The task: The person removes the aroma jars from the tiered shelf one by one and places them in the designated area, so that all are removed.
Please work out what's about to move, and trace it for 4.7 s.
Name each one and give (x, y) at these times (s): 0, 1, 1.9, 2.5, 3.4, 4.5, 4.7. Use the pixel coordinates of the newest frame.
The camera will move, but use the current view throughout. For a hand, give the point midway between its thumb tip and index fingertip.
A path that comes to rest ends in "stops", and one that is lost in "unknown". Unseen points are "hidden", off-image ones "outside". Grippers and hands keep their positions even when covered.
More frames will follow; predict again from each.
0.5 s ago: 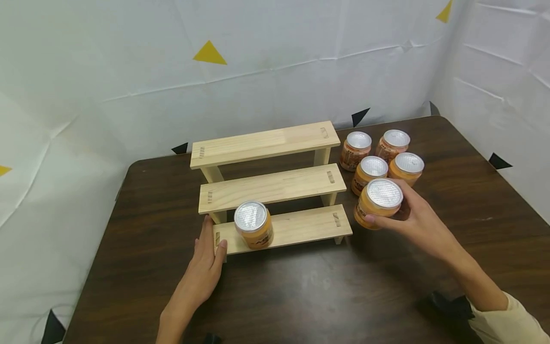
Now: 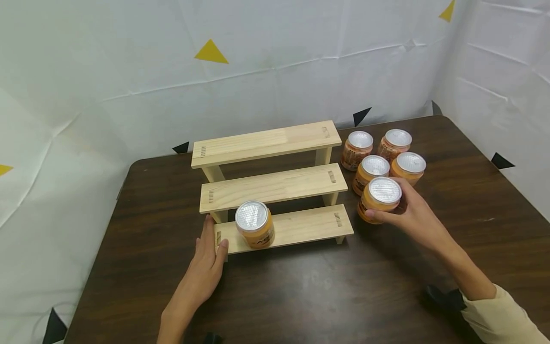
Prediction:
right hand: (372, 194) (373, 197) (338, 206) (296, 216) (269, 216) (250, 220) (256, 221)

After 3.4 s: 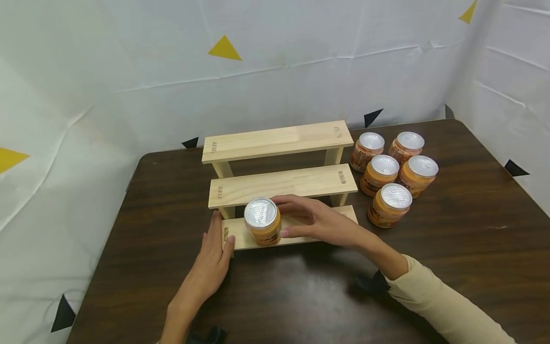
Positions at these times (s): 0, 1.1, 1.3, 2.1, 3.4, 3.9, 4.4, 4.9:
orange aroma jar with silver lid: (263, 222) (262, 219) (270, 222) (301, 225) (427, 207) (456, 204) (459, 204) (432, 202)
right hand: (277, 214) (258, 218) (264, 218) (294, 221) (410, 204) (438, 201) (439, 200) (420, 196)

